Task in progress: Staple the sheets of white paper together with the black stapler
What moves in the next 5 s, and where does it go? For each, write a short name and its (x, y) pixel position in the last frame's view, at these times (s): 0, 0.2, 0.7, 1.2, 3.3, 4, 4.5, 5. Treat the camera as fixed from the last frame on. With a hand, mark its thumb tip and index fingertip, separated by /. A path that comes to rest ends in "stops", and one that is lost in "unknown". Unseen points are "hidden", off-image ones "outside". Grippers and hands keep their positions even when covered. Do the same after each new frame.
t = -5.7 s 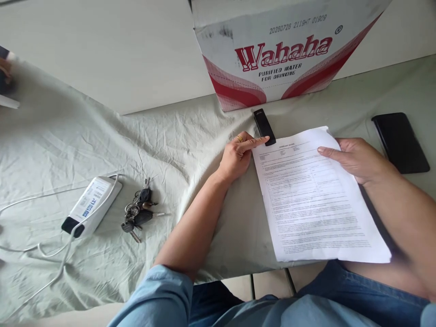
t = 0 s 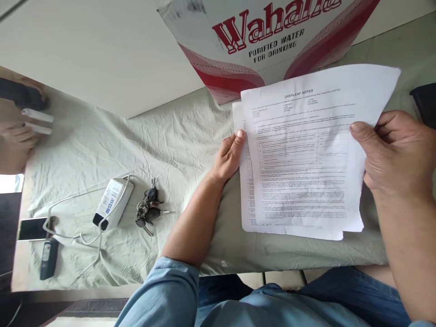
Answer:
stack of white printed paper sheets: (303, 156) (302, 158) (299, 163) (297, 170) (342, 154) (325, 134) (323, 124) (303, 204)
left hand: (244, 131)/(242, 151) (246, 131)/(245, 150) (244, 130)/(255, 137) (246, 130)/(258, 137) (235, 154)/(232, 103) (236, 150)/(236, 144) (246, 138)/(242, 142) (262, 178)/(238, 176)

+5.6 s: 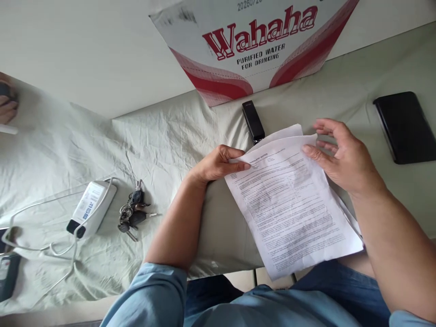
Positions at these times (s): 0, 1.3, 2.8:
stack of white printed paper sheets: (292, 202) (295, 202) (310, 198)
left hand: (254, 170)/(252, 170) (244, 150)/(244, 146) (227, 133)/(241, 145)
right hand: (298, 148)/(308, 125) (299, 148)/(310, 158) (311, 146)/(319, 141)

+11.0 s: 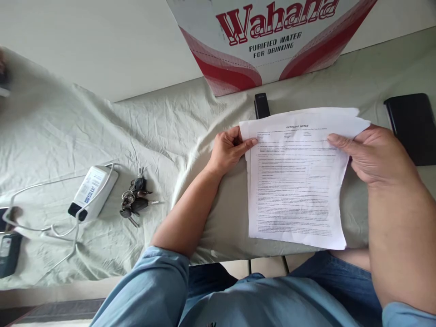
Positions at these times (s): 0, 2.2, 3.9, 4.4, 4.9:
stack of white printed paper sheets: (298, 177) (297, 170) (302, 99) (312, 105) (303, 176)
left hand: (262, 141)/(249, 144) (255, 136)/(250, 134) (245, 136)/(240, 130) (240, 125)/(238, 135) (260, 152)/(247, 159)
right hand: (319, 140)/(323, 128) (329, 126)/(342, 120) (337, 155)/(364, 110) (338, 148)/(353, 107) (351, 153)/(341, 121)

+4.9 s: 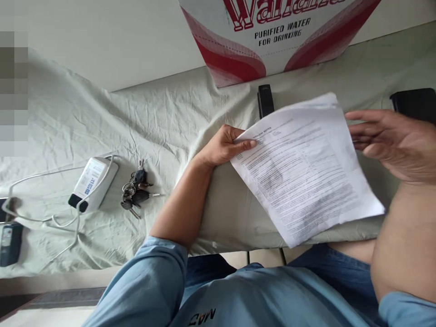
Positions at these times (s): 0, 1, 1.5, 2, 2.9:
stack of white printed paper sheets: (305, 170) (308, 183) (309, 180) (310, 177) (304, 172)
left hand: (263, 145)/(249, 153) (251, 134)/(255, 129) (257, 130)/(272, 119) (257, 133)/(273, 123) (267, 131)/(239, 141)

